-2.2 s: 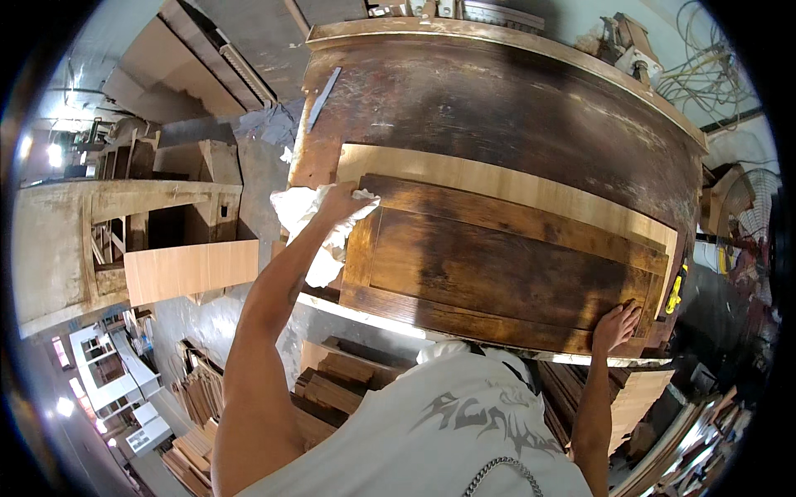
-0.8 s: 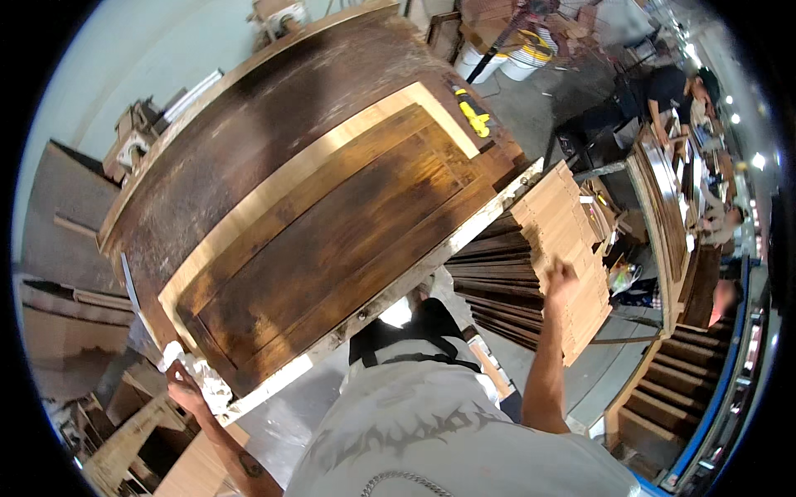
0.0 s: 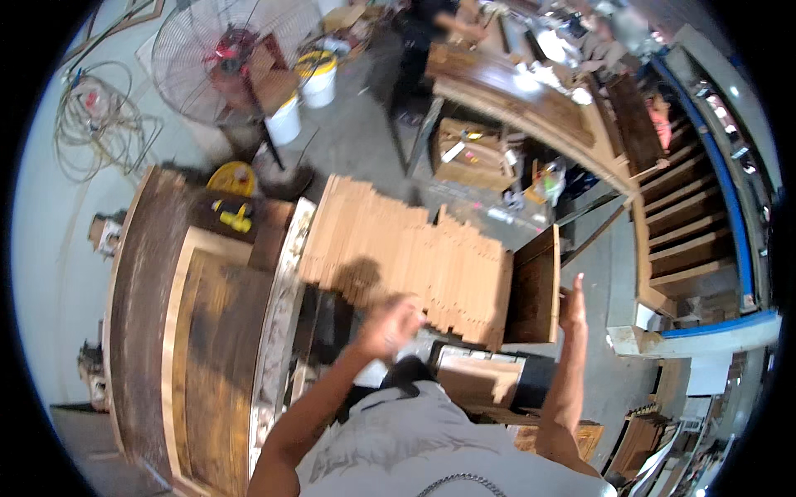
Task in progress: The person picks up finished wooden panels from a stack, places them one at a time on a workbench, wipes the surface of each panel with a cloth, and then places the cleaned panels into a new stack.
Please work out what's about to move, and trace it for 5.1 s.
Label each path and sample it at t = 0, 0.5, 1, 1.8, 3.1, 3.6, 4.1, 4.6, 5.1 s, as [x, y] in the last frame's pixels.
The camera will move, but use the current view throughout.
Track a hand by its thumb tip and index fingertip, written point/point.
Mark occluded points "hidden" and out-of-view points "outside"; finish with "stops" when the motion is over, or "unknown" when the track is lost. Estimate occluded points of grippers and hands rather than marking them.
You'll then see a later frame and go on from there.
dark stained wooden panel: [535, 288] [180, 296] [172, 361] [145, 341] [155, 358] [154, 348] [152, 347] [154, 348] [184, 342]
left hand: [423, 322]/[418, 304] [346, 374]/[360, 352] [187, 417]/[189, 410] [151, 423]/[158, 428] [159, 433]/[156, 440] [159, 437]/[156, 443] stops
right hand: [586, 277]/[554, 287] [92, 385]/[129, 351] [243, 346]/[243, 345] [168, 265]/[175, 259] [184, 238]/[177, 224] [178, 245]/[177, 228] [170, 245]/[170, 226] [155, 241]/[164, 221] [209, 205]/[198, 193]

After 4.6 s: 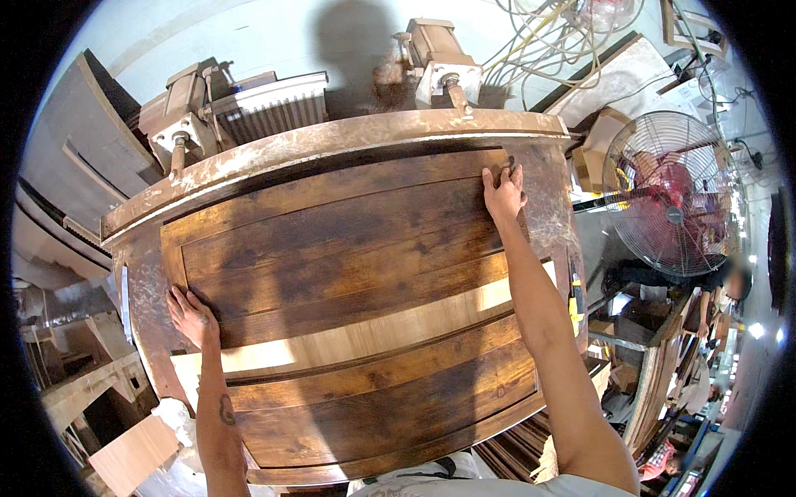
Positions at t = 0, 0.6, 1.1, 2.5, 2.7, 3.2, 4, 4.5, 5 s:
dark stained wooden panel: [345, 248] [352, 254] [339, 241] [351, 237] [335, 238] [340, 239] [356, 241] [339, 231] [399, 276]
left hand: [189, 294]/[173, 287] [186, 297]/[173, 288] [190, 324]/[170, 325] [165, 342]/[149, 347] [196, 324]/[175, 318] [208, 322]/[192, 319] [175, 226]/[163, 220] [185, 337]/[163, 291] [94, 344]/[113, 324]
right hand: [487, 172]/[507, 169] [542, 227]/[547, 204] [527, 235]/[529, 236] [530, 235]/[539, 245] [535, 234]/[540, 244] [529, 233]/[538, 241] [509, 172]/[519, 168] [492, 192]/[504, 178] [609, 251]/[589, 230]

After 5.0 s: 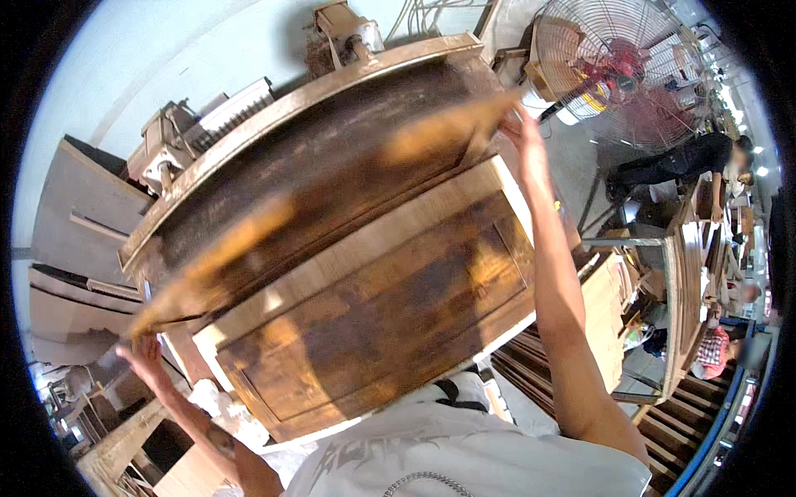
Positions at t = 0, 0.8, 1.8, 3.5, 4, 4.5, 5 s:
white cloth: [226, 411] [226, 411] [226, 411] [226, 411] [226, 411] [208, 413] [338, 401]
dark stained wooden panel: [338, 211] [348, 344] [345, 348] [428, 321] stops
left hand: [121, 359]/[136, 343] [240, 413]/[241, 404] [246, 433]/[249, 415] [309, 349]/[314, 337] [242, 419]/[243, 414] [200, 442]/[202, 434] [341, 425]/[339, 397]
right hand: [518, 112]/[500, 105] [542, 239]/[544, 230] [539, 233]/[546, 222] [576, 336]/[576, 330] [549, 353]/[543, 345] [506, 343]/[497, 332] [477, 434]/[457, 412]

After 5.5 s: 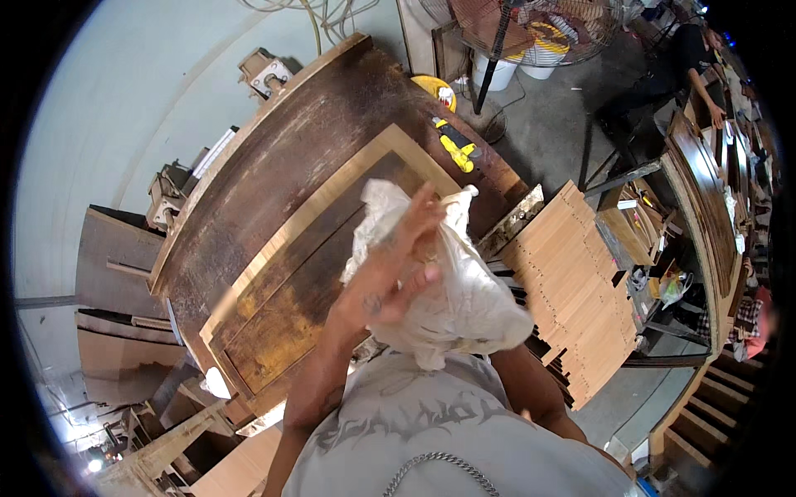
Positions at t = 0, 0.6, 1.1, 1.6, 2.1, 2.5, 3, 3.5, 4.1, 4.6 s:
white cloth: [442, 283] [588, 252] [510, 228] [493, 224] [483, 225] [484, 224] [521, 199] [480, 206] [491, 179] [287, 373]
left hand: [443, 279]/[442, 219] [398, 254]/[390, 237] [341, 273]/[330, 258] stops
right hand: [454, 280]/[443, 275] [590, 246]/[591, 240] [483, 227]/[489, 210] [475, 233]/[480, 218] [478, 231]/[482, 220] [483, 226]/[483, 220] [545, 199]/[551, 189] [454, 234]/[469, 212] [493, 193]/[495, 184] [294, 355]/[274, 337]

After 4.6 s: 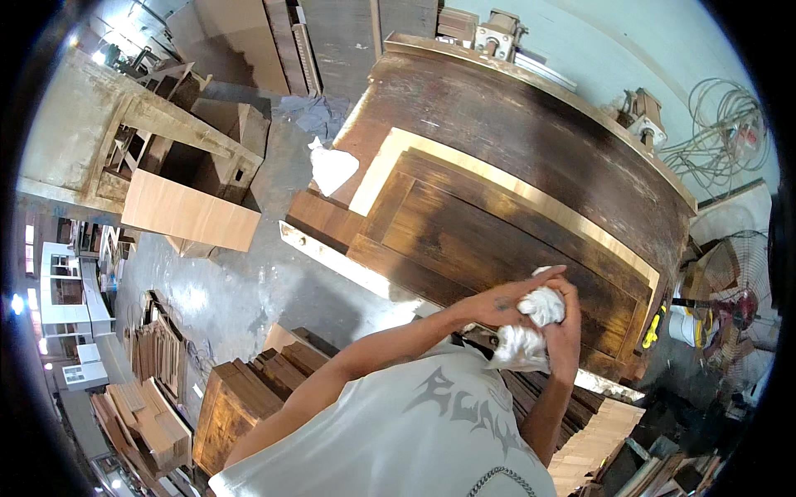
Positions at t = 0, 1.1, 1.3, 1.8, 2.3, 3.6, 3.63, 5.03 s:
white cloth: [532, 323] hidden hidden hidden [330, 165] stops
dark stained wooden panel: hidden outside [508, 491] outside [611, 365] [551, 165] stops
left hand: [534, 332]/[559, 278] [516, 204]/[519, 210] [555, 422]/[553, 421] outside [565, 395]/[570, 393] [436, 113]/[426, 98] [438, 113]/[429, 100] [445, 125]/[439, 113]
right hand: [545, 317]/[553, 287] outside outside/[506, 491] unknown

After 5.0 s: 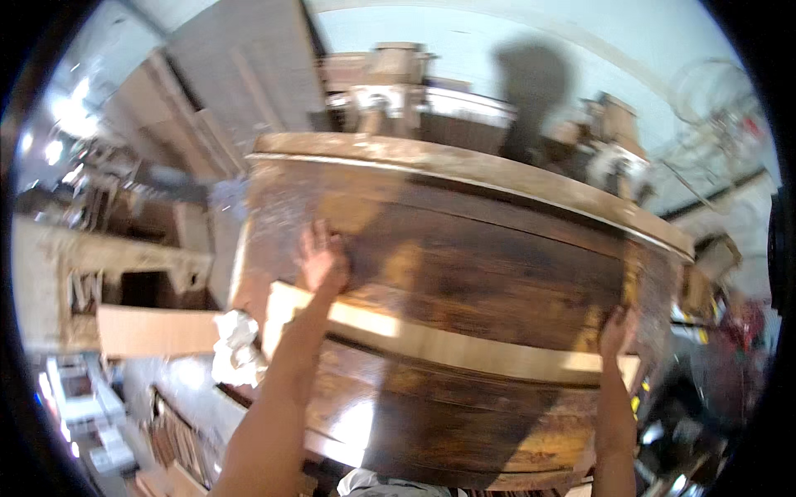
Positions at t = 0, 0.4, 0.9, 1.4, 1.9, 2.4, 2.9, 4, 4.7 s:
dark stained wooden panel: [479, 263] [486, 274] [493, 270] [489, 268] [481, 267] [505, 269] [482, 266] stops
left hand: [336, 250]/[327, 232] [323, 244]/[311, 226] [320, 243]/[308, 225] [317, 245]/[306, 227] stops
right hand: [619, 307]/[631, 301] [615, 306]/[630, 297] [628, 283]/[637, 276] [615, 260]/[626, 258] [629, 328]/[637, 307] [612, 324]/[621, 331] [638, 305]/[656, 304] [631, 258]/[631, 265] [627, 260]/[628, 264]

